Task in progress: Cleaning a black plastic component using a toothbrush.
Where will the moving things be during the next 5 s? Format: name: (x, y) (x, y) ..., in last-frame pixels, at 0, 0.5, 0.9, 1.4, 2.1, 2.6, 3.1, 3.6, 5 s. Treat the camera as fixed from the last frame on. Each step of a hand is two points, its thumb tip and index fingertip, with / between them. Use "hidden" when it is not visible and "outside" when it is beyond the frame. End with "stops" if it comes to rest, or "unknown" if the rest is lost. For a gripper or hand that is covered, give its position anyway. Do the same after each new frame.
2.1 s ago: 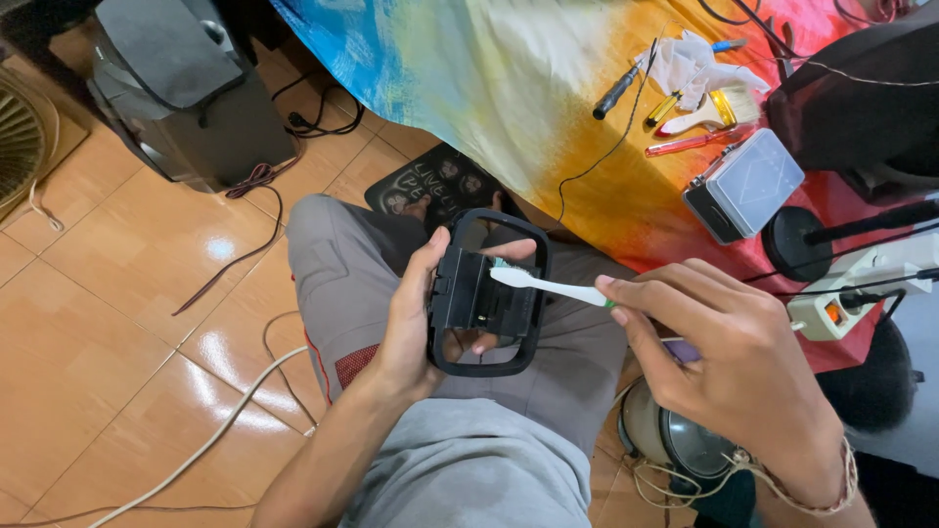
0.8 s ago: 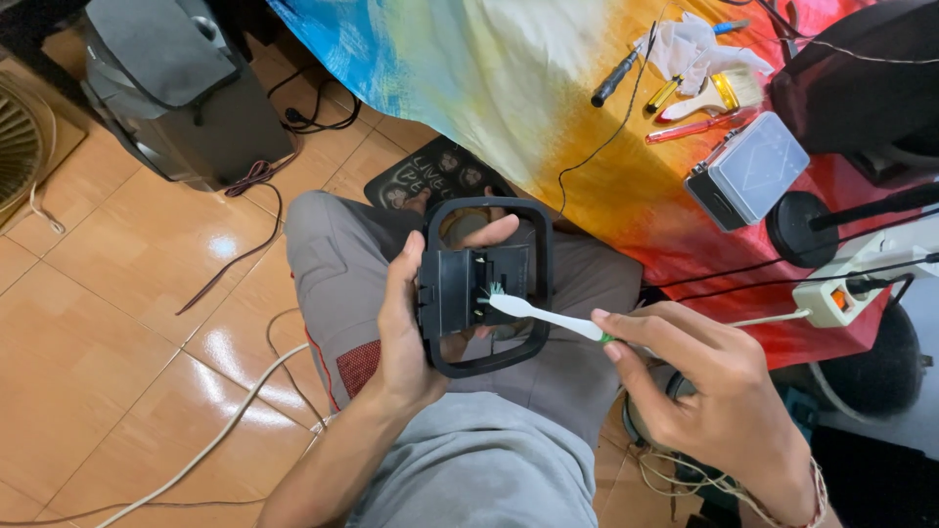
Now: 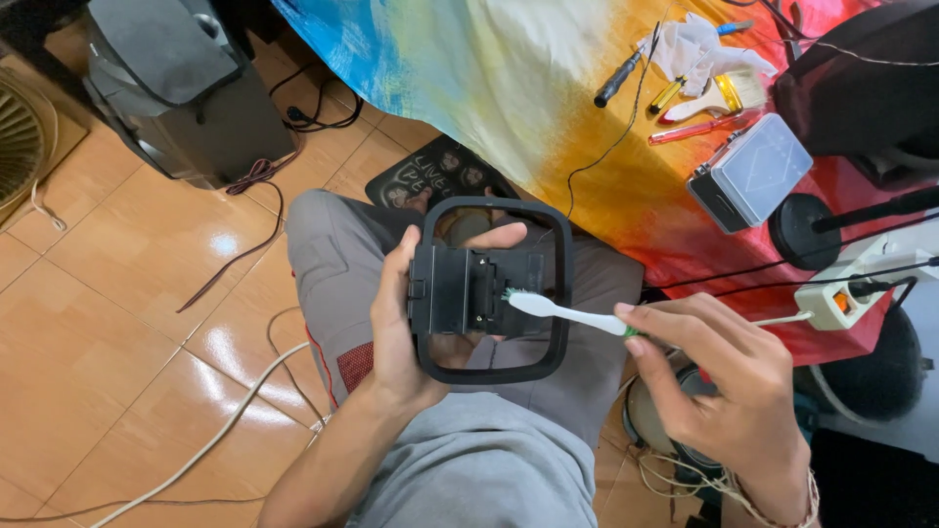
black plastic loop frame with stand: (489, 290) (479, 292) (489, 295) (495, 302) (491, 299) (497, 314) (494, 311) (492, 299) (469, 273)
white and green toothbrush: (612, 324) (625, 307) (616, 310) (616, 294) (603, 305) (613, 276) (590, 286) (574, 312) (543, 320)
left hand: (406, 228)/(522, 228) (453, 266)/(488, 250) (424, 256)/(470, 240) (428, 253)/(487, 249) (441, 265)/(491, 251) (459, 259)/(504, 260) (457, 257)/(498, 256) (435, 246)/(478, 238) (413, 229)/(441, 224)
right hand: (633, 348)/(625, 312) (645, 313)/(634, 289) (651, 320)/(621, 297) (652, 290)/(629, 272) (637, 312)/(608, 288) (651, 265)/(608, 261) (617, 285)/(574, 280) (587, 314)/(553, 298) (568, 337)/(551, 299)

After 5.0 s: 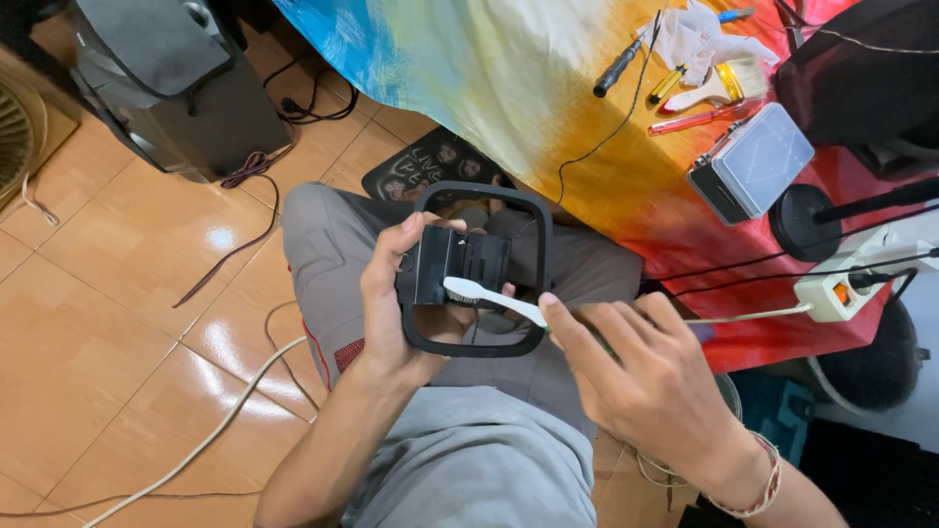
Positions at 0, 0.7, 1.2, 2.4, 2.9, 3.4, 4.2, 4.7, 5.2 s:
black plastic loop frame with stand: (467, 268) (496, 289) (506, 310) (505, 312) (507, 312) (486, 274) (453, 256) (458, 264) (437, 252)
white and green toothbrush: (543, 315) (570, 320) (588, 285) (583, 270) (572, 303) (539, 341) (545, 322) (514, 324) (549, 320)
left hand: (410, 223)/(438, 219) (461, 240)/(499, 251) (478, 242)/(514, 262) (481, 246)/(513, 269) (486, 249)/(514, 267) (437, 242)/(467, 236) (380, 236)/(409, 223) (393, 248)/(432, 226) (392, 230)/(416, 211)
right hand: (568, 332)/(550, 294) (626, 343)/(576, 303) (634, 302)/(576, 274) (626, 280)/(568, 260) (607, 310)/(571, 280) (553, 378)/(556, 328) (547, 362)/(547, 328) (513, 355)/(524, 328) (546, 355)/(550, 327)

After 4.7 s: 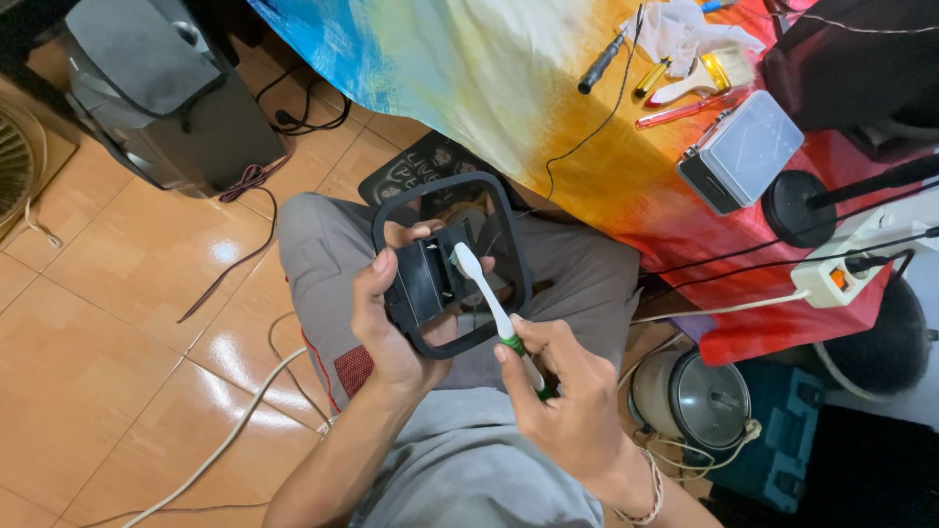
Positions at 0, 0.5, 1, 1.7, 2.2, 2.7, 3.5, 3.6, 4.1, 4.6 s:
black plastic loop frame with stand: (445, 268) (424, 257) (432, 261) (427, 273) (422, 282) (428, 289) (439, 296) (439, 294) (445, 292) (449, 287)
white and green toothbrush: (505, 326) (541, 321) (540, 323) (508, 357) (489, 324) (485, 309) (545, 309) (547, 327) (512, 355) (500, 325)
left hand: (378, 255)/(417, 231) (377, 237)/(401, 217) (385, 246)/(415, 224) (394, 259)/(403, 241) (399, 268)/(398, 256) (415, 280)/(408, 264) (419, 270)/(429, 261) (414, 263)/(429, 256) (439, 276)/(460, 248) (465, 293)/(464, 257)
right hand: (504, 357)/(514, 330) (539, 355)/(541, 327) (536, 359)/(544, 331) (508, 377)/(522, 353) (490, 355)/(498, 332) (484, 343)/(491, 322) (539, 340)/(551, 314) (538, 356)/(557, 323) (514, 367)/(505, 395) (501, 338)/(495, 371)

